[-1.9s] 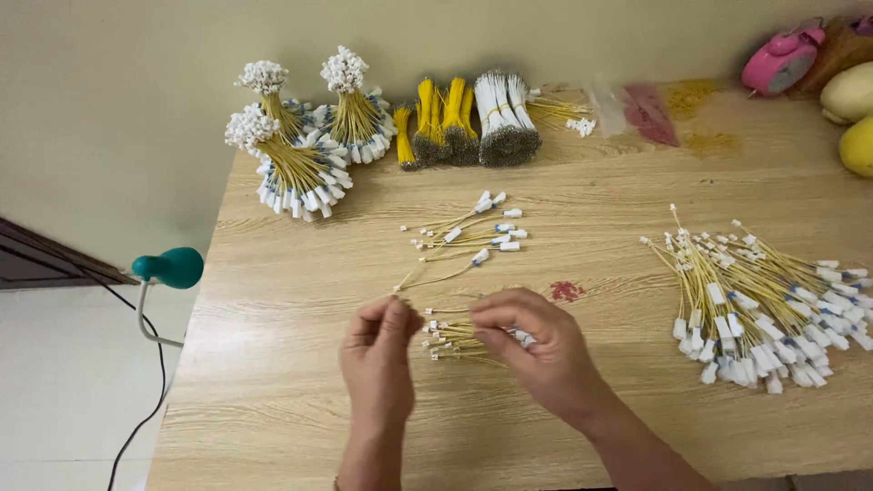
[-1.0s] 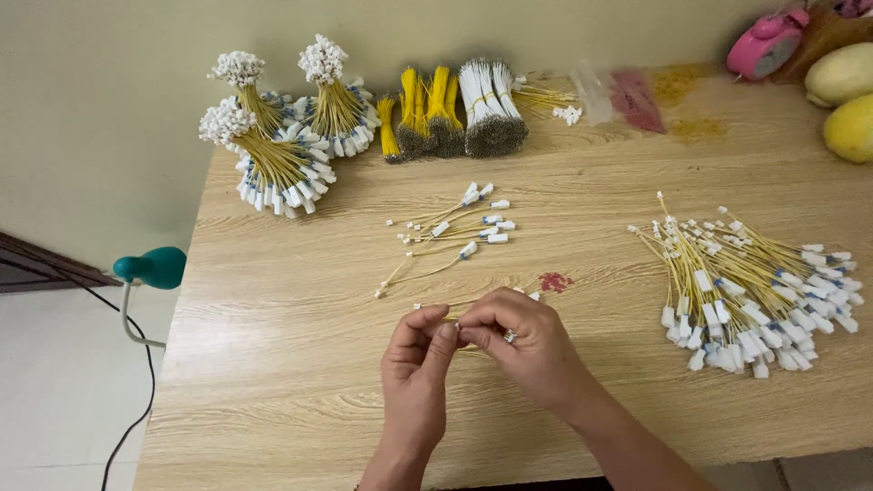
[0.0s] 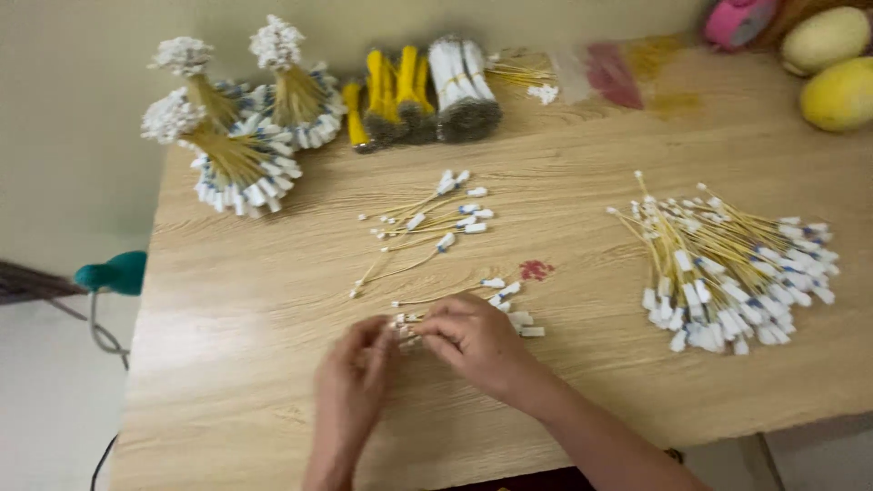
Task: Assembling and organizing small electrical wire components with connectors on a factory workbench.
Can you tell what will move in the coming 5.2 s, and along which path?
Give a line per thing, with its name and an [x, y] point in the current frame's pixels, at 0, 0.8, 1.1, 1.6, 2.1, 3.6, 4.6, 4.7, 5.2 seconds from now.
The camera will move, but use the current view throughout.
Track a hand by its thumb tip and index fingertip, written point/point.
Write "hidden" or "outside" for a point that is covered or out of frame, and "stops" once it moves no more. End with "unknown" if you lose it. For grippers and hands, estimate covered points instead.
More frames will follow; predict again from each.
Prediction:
yellow wire with white connectors: [402, 247] [403, 246] [387, 238] [445, 294] [453, 304] [467, 333] [447, 331] hidden hidden
left hand: [389, 336]/[386, 319] [352, 285]/[343, 283] [340, 281]/[336, 279] [402, 301]/[402, 292] [415, 309]/[422, 296] [443, 338]/[436, 309] [416, 341]/[414, 316] [385, 332]/[382, 315] [366, 273]/[359, 267]
right hand: [425, 343]/[422, 333] [533, 281]/[545, 282] [552, 283]/[556, 277] [513, 301]/[508, 297] [489, 308]/[490, 307] [452, 342]/[453, 335] [462, 329]/[459, 322] [515, 297]/[511, 295] [539, 282]/[549, 277]

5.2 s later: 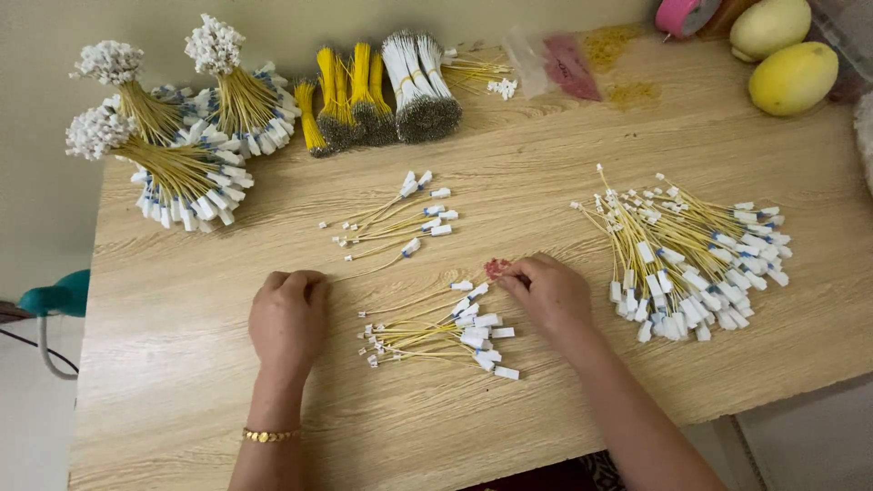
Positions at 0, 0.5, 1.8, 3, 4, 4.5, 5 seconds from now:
yellow wire with white connectors: [375, 269] [357, 268] [423, 335] hidden hidden hidden hidden
yellow wire with white connectors: hidden hidden [386, 234] [386, 234] [386, 234] [384, 236] [381, 263]
left hand: [324, 283]/[316, 277] [318, 289]/[314, 285] [393, 338]/[385, 311] [340, 335]/[329, 315] [353, 250]/[346, 246] [338, 239]/[335, 237] [337, 265]/[338, 258]
right hand: [501, 280]/[512, 275] [514, 275]/[517, 272] [404, 343]/[403, 331] [496, 291]/[500, 286] [511, 273]/[517, 271] [528, 281]/[521, 271] [483, 291]/[475, 282]

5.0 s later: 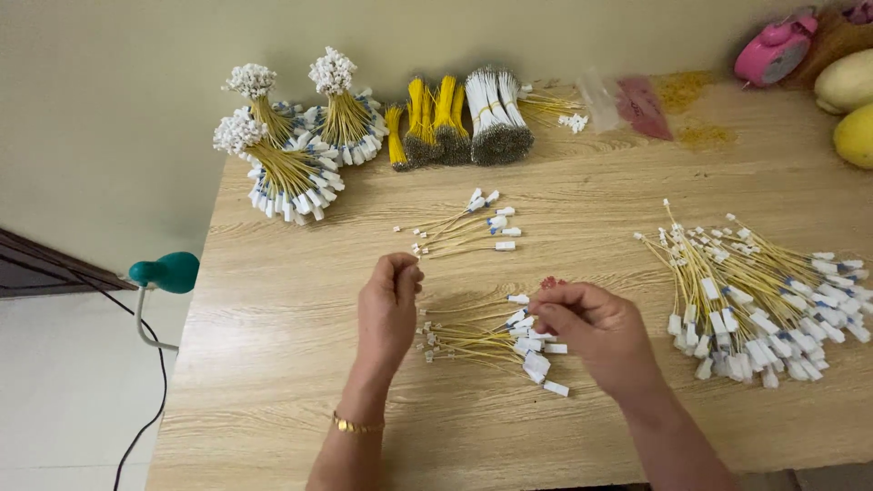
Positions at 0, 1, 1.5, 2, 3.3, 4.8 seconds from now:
yellow wire with white connectors: [457, 270] [496, 335] [495, 341] [484, 343] stops
left hand: [414, 268]/[414, 262] [462, 328]/[457, 306] [464, 335]/[463, 311] [453, 332]/[449, 306] [454, 330]/[449, 314] [423, 340]/[419, 325]
right hand: [549, 310]/[541, 300] [482, 335]/[477, 321] [477, 342]/[476, 331] [471, 343]/[469, 332] [475, 340]/[476, 327] [528, 312]/[525, 309]

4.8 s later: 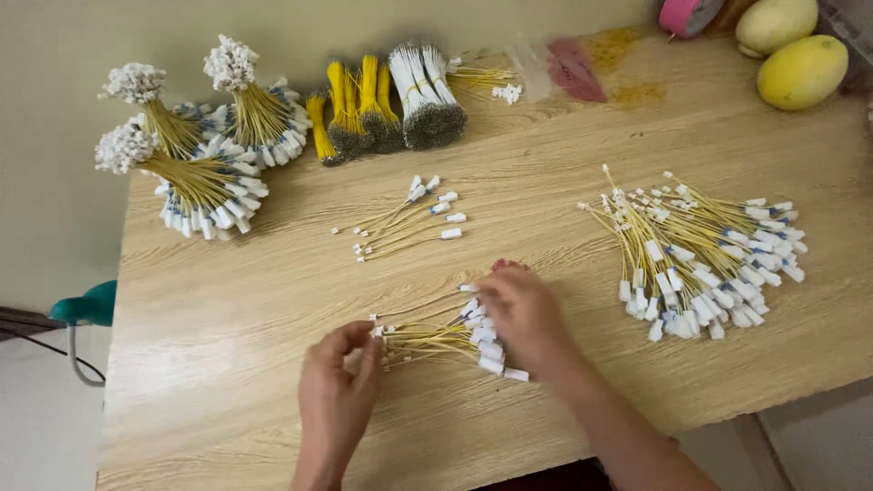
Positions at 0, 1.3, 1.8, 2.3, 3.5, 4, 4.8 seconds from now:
yellow wire with white connectors: [391, 222] [380, 226] [394, 291] [424, 334] [432, 348] [430, 346] hidden
left hand: [371, 341]/[366, 326] [356, 249]/[351, 246] [362, 314]/[363, 305] [397, 343]/[391, 320] [407, 352]/[397, 317] [397, 352]/[390, 320] [333, 243]/[323, 231]
right hand: [476, 297]/[473, 293] [530, 279]/[523, 272] [453, 316]/[441, 307] [415, 338]/[407, 327] [419, 360]/[410, 351] [412, 350]/[405, 344] [499, 280]/[515, 288]

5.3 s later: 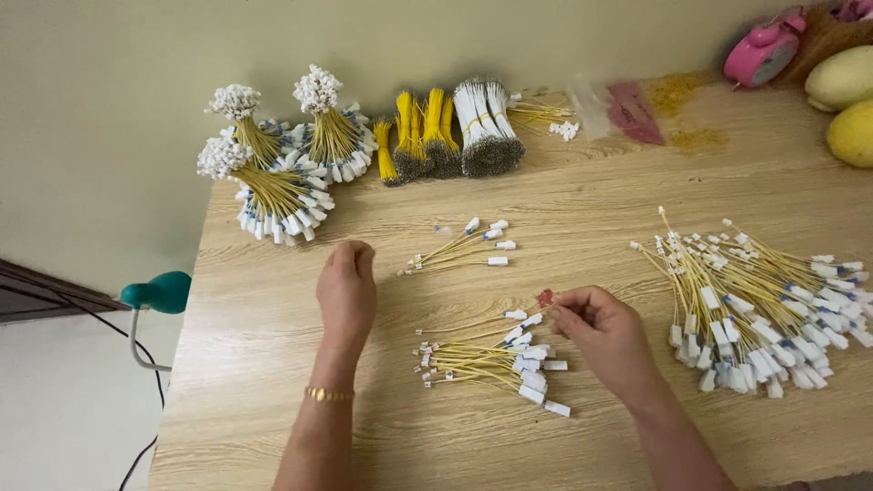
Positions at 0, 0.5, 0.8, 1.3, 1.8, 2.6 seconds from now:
yellow wire with white connectors: [405, 239] [470, 331] [466, 339] [468, 346] [473, 353] [476, 355]
left hand: [370, 254]/[366, 253] [428, 314]/[433, 306] [443, 325]/[453, 324] [447, 335]/[444, 326] [452, 343]/[449, 331] [451, 346]/[444, 328]
right hand: [556, 314]/[557, 311] [493, 347]/[489, 336] [467, 346]/[465, 333] [469, 344]/[465, 337] [470, 351]/[468, 341] [473, 355]/[469, 345]

